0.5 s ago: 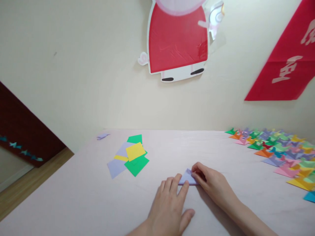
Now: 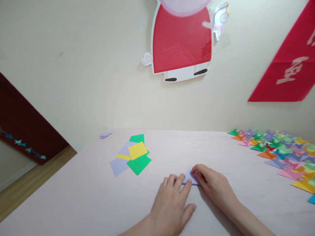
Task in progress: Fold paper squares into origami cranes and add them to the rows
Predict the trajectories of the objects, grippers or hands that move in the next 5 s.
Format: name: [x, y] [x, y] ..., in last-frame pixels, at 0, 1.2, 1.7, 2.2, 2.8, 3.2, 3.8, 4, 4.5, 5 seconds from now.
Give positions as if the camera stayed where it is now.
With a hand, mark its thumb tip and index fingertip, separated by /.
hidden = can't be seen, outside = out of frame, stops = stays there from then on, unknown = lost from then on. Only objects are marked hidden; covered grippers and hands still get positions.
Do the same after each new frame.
left hand: [197, 207]/[192, 182] [194, 205]/[186, 186] [188, 202]/[180, 187] [186, 207]/[190, 175] [193, 215]/[188, 176] [196, 216]/[190, 182] [199, 220]/[192, 183] [199, 219]/[193, 183] [200, 218]/[192, 183] [204, 220]/[193, 186]
right hand: [197, 173]/[194, 176] [193, 180]/[194, 174] [214, 181]/[208, 176] [200, 184]/[191, 179] [199, 180]/[200, 187] [193, 172]/[196, 175] [193, 172]/[195, 176] [193, 171]/[194, 175] [193, 172]/[194, 176] [192, 178]/[190, 172]

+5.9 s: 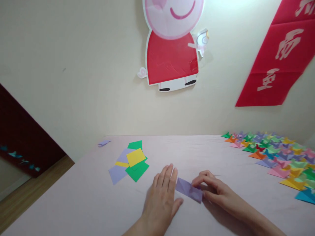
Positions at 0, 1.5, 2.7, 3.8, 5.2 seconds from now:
lavender origami paper: [189, 190] [187, 181] [185, 181] [186, 180] [174, 171]
left hand: [177, 194]/[177, 173] [179, 208]/[185, 180] [195, 217]/[190, 186] [194, 218]/[184, 190] [171, 162]/[166, 155]
right hand: [204, 194]/[193, 187] [194, 179]/[195, 183] [189, 174]/[189, 176] [193, 184]/[185, 171] [182, 171]/[178, 166]

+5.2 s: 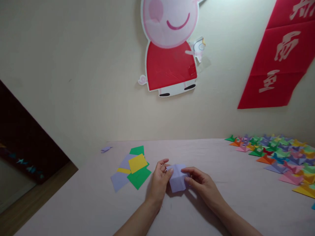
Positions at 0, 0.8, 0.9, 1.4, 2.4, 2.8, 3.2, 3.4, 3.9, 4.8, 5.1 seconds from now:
lavender origami paper: [177, 178] [181, 186] [183, 187] [184, 188] [181, 174] [183, 176] [183, 176] [184, 177] [183, 185] [182, 181] [181, 177]
left hand: [173, 168]/[168, 161] [181, 177]/[182, 177] [182, 179]/[183, 179] [180, 178]/[181, 182] [181, 178]/[181, 184] [178, 181]/[183, 183] [182, 180]/[184, 185] [183, 180]/[183, 185] [179, 178]/[180, 183] [185, 183]/[185, 187] [184, 180]/[184, 186]
right hand: [185, 178]/[181, 173] [186, 179]/[185, 182] [186, 178]/[186, 181] [185, 178]/[186, 179] [185, 183]/[181, 181] [187, 181]/[182, 179] [184, 180]/[185, 183] [185, 179]/[187, 184] [183, 182]/[183, 183] [184, 177]/[185, 181] [186, 175]/[186, 178]

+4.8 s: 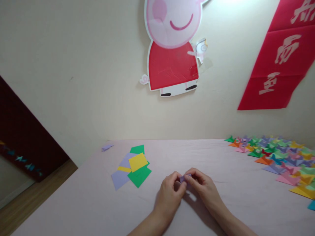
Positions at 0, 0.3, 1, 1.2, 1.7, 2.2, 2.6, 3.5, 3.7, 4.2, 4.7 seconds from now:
lavender origami paper: [182, 180] [181, 176] [184, 179] [184, 178] [186, 182] [187, 190] [190, 187] [189, 198] stops
left hand: [186, 182]/[185, 186] [184, 179]/[184, 185] [183, 177]/[181, 185] [183, 176]/[181, 185] [182, 179]/[183, 187] [183, 195]/[191, 189] [189, 208]/[191, 192] [193, 233]/[187, 197] outside/[185, 204] outside/[187, 209] outside/[190, 204]
right hand: [184, 176]/[185, 180] [186, 174]/[186, 177] [185, 175]/[185, 179] [185, 176]/[185, 181] [186, 174]/[187, 181] [186, 181]/[184, 178] [193, 178]/[187, 174] [193, 199]/[192, 202] [192, 196]/[193, 202] [191, 195]/[193, 200] [191, 195]/[193, 199]

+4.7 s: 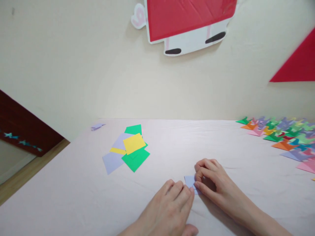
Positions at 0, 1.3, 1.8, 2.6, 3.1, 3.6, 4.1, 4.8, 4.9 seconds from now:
lavender origami paper: [191, 184] [192, 184] [191, 183] [192, 190] [191, 195] [193, 194] stops
left hand: [197, 231]/[194, 191] [198, 230]/[195, 192] [201, 228]/[195, 191] [200, 235]/[193, 195] [187, 210]/[194, 202] [188, 200]/[193, 204] [182, 191]/[186, 198] [179, 190]/[185, 196] [180, 190]/[186, 195]
right hand: [196, 182]/[199, 186] [198, 181]/[200, 186] [199, 184]/[198, 182] [207, 181]/[204, 185] [202, 194]/[195, 199] [202, 191]/[195, 200] [197, 192]/[198, 199] [200, 193]/[198, 197] [202, 193]/[196, 196]

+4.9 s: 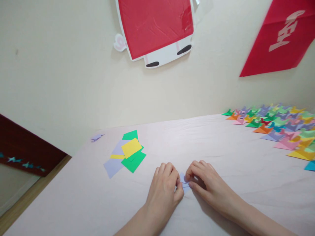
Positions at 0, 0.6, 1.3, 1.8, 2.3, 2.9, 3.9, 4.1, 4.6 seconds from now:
lavender origami paper: [184, 183] [183, 185] [181, 184] [183, 183] [184, 175] [177, 179] [176, 178] stops
left hand: [175, 182]/[179, 186] [174, 184]/[180, 183] [173, 189]/[181, 183] [182, 187]/[183, 183] [178, 171]/[178, 170] [168, 182]/[179, 176] [167, 198]/[178, 188] [167, 198]/[177, 189] [172, 201]/[180, 187]
right hand: [193, 182]/[188, 184] [196, 191]/[186, 192] [195, 189]/[189, 193] [193, 192]/[185, 190] [186, 168]/[192, 179] [189, 179]/[182, 185] [182, 177]/[182, 183] [181, 174]/[182, 180] [182, 174]/[182, 180]

